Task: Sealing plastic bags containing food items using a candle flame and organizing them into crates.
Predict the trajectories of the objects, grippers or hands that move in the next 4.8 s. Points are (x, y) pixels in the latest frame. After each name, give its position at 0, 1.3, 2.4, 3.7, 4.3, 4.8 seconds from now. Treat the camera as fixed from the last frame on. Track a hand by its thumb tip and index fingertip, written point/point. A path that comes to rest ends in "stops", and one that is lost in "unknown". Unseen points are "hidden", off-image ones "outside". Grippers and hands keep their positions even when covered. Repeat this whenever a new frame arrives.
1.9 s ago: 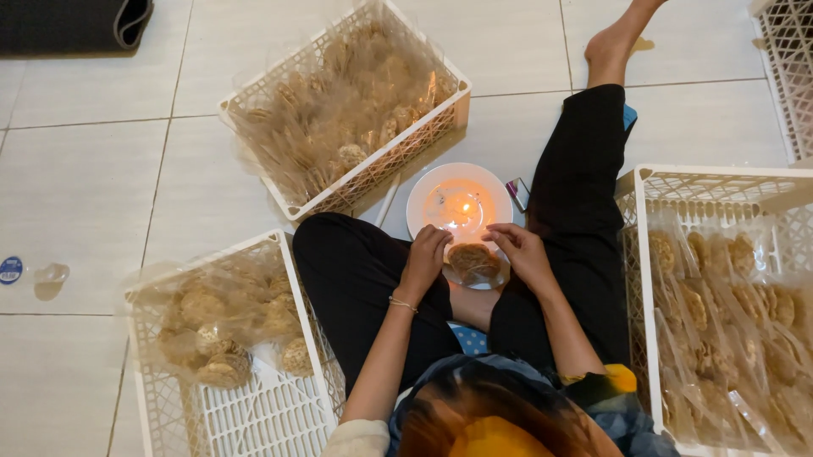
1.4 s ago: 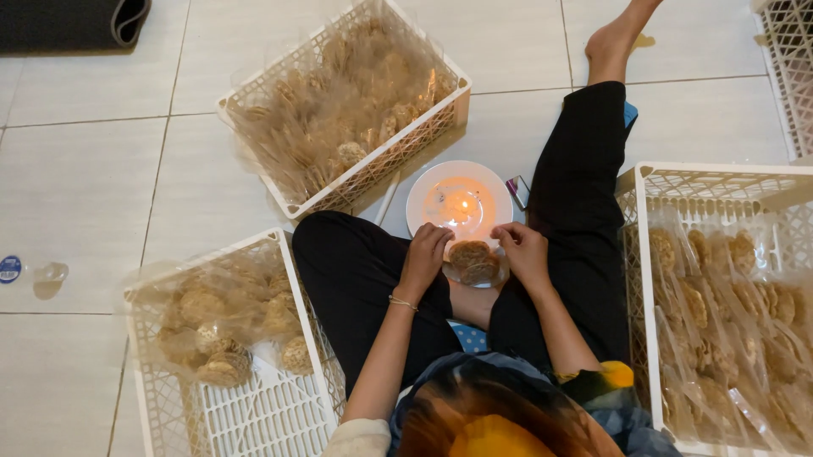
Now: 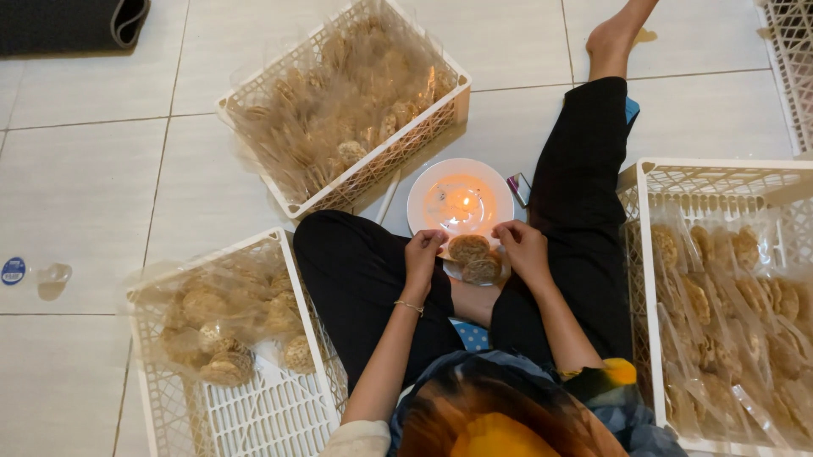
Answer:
clear plastic bag of round crackers: (474, 259) (466, 258) (452, 242) (453, 239) stops
left hand: (442, 234)/(442, 234) (437, 220)/(439, 224) (420, 210)/(424, 216) (423, 210)/(424, 216) (425, 210)/(426, 216) (429, 205)/(433, 211)
right hand: (499, 229)/(494, 230) (493, 221)/(489, 222) (476, 207)/(468, 211) (473, 205)/(467, 209) (479, 208)/(471, 209) (484, 202)/(478, 207)

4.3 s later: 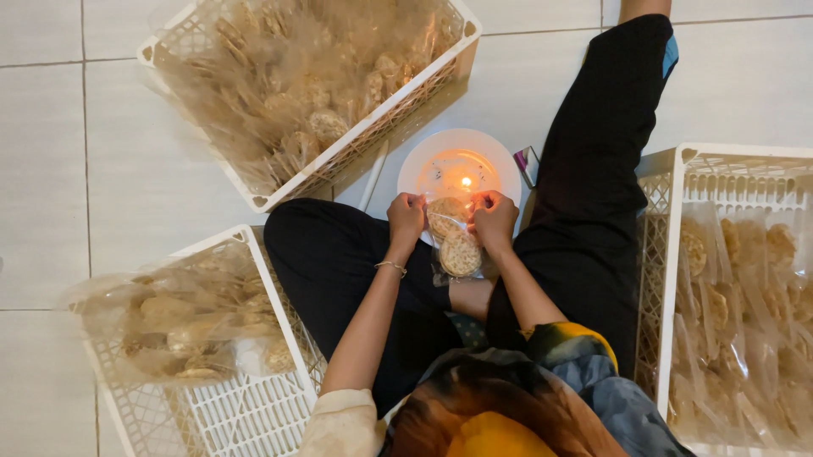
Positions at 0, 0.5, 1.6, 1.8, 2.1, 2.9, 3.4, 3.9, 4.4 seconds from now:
clear plastic bag of round crackers: (453, 236) (458, 240) (462, 247) (464, 249) (465, 250) (468, 252) (468, 250) (465, 244) (471, 247)
left hand: (419, 197)/(421, 202) (424, 200)/(428, 205) (436, 209)/(439, 215) (438, 211)/(440, 214) (439, 211)/(440, 216) (443, 215)/(443, 219) (441, 213)/(442, 218) (434, 207)/(435, 211) (433, 199)/(436, 203)
right hand: (480, 200)/(471, 201) (486, 200)/(480, 205) (483, 221)/(485, 216) (483, 218)/(484, 216) (481, 223)/(484, 211) (491, 215)/(491, 213) (493, 212)/(497, 198) (496, 207)/(494, 197) (503, 195)/(495, 197)

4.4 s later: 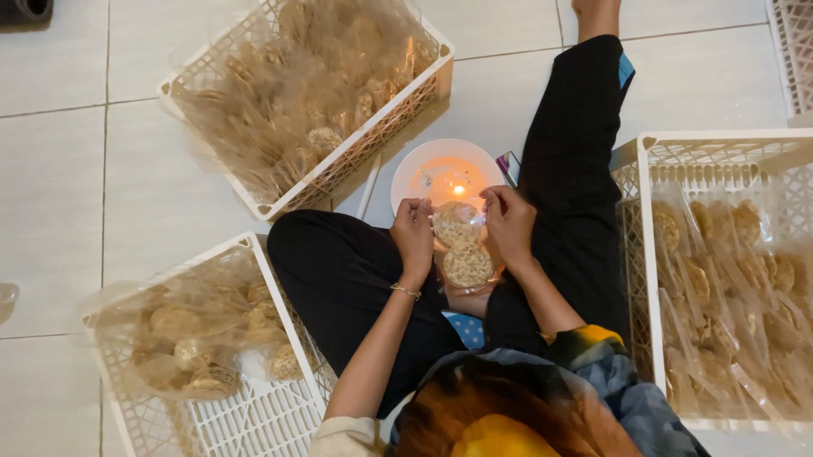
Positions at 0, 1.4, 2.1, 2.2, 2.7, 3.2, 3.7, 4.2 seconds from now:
clear plastic bag of round crackers: (461, 244) (450, 231) (453, 234) (453, 236) (455, 234) (463, 236) (464, 233) (466, 230)

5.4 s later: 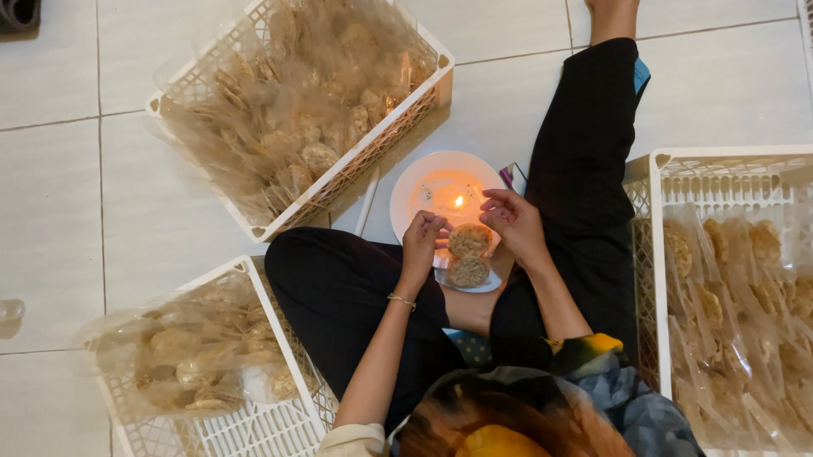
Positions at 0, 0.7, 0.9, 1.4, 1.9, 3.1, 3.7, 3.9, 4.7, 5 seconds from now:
right hand: (477, 219)/(485, 190) (483, 208)/(483, 198) (484, 210)/(482, 214) (485, 212)/(481, 218) (480, 208)/(479, 214) (479, 202)/(477, 209) (481, 202)/(480, 209) (482, 203)/(482, 209) (486, 206)/(485, 214) (475, 210)/(478, 216)

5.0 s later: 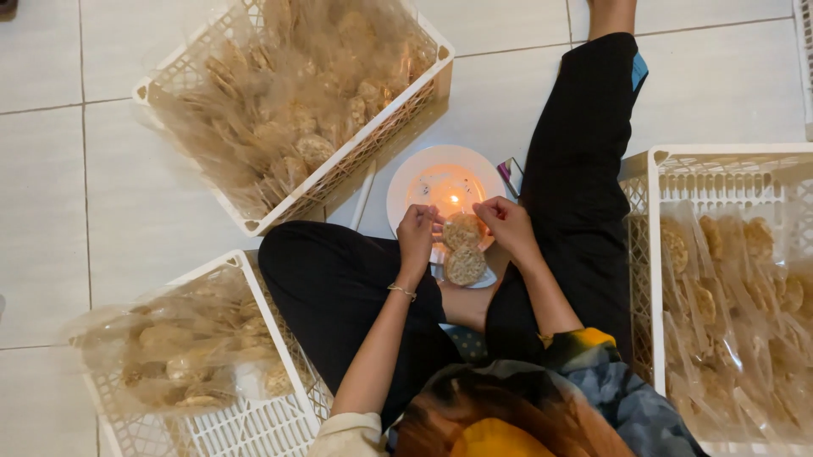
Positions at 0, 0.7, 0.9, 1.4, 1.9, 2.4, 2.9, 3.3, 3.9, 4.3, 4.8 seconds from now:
clear plastic bag of round crackers: (462, 246) (465, 253) (466, 253) (467, 256) (464, 257) (468, 258) (470, 260) (468, 259) (471, 261) (465, 258) (464, 252)
left hand: (431, 207)/(436, 214) (439, 214)/(443, 220) (441, 216)/(445, 221) (442, 220)/(445, 225) (441, 221)/(444, 225) (447, 223)/(448, 228) (449, 224)/(451, 228) (445, 223)/(448, 228) (452, 225)/(455, 230) (450, 226)/(447, 215) (434, 216)/(436, 217)
right hand: (474, 209)/(478, 215) (479, 226)/(480, 218) (482, 228)/(487, 201) (486, 227)/(489, 199) (481, 233)/(481, 203) (475, 232)/(474, 216) (470, 231)/(473, 225) (471, 230)/(475, 222) (473, 230)/(475, 229) (472, 226)/(474, 226) (484, 218)/(481, 208)

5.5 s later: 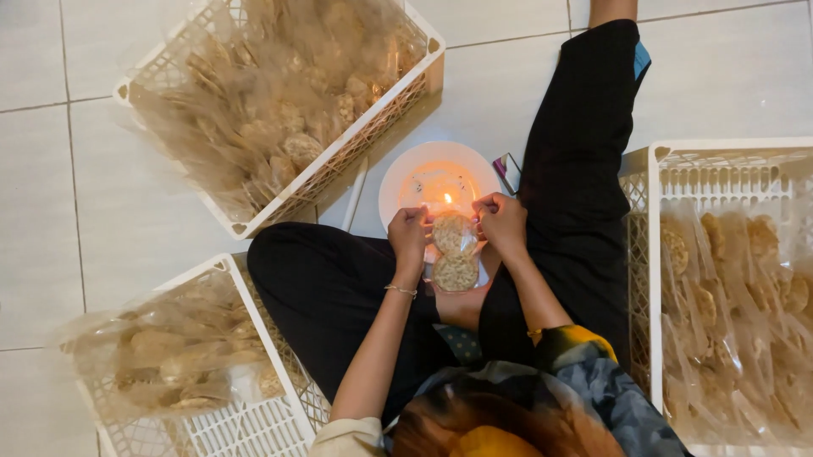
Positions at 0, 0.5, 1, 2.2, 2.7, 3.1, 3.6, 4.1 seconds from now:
left hand: (423, 208)/(424, 211) (425, 209)/(428, 213) (426, 208)/(429, 212) (429, 208)/(431, 211) (435, 209)/(437, 214) (437, 210)/(438, 216) (445, 212)/(446, 218) (453, 214)/(453, 219)

